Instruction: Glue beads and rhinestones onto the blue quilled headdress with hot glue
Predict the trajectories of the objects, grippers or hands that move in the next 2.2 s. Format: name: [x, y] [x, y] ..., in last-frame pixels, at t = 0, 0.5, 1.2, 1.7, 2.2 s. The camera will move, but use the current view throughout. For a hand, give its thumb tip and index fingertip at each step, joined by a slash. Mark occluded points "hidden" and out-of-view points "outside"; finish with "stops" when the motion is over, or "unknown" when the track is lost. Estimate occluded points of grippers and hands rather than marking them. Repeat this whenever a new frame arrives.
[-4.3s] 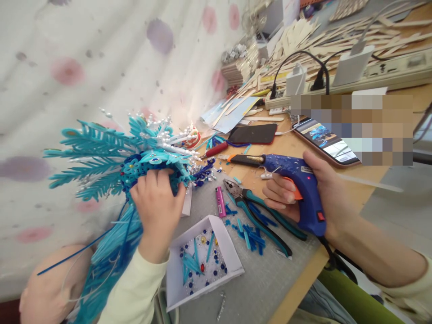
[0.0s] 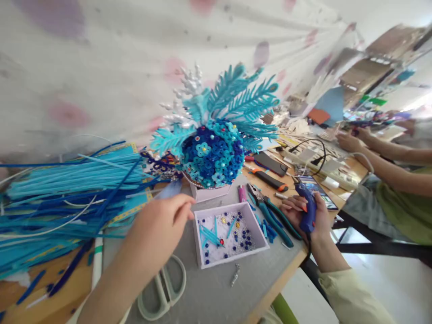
left hand: [186, 204]/[194, 207] [222, 218]/[223, 224] [228, 226]/[234, 225] [239, 232]/[234, 224] [223, 213]/[224, 220]
right hand: [309, 187]/[306, 202] [310, 192]/[308, 206] [309, 192]/[310, 205] [315, 194]/[313, 205] [318, 198]/[314, 208]

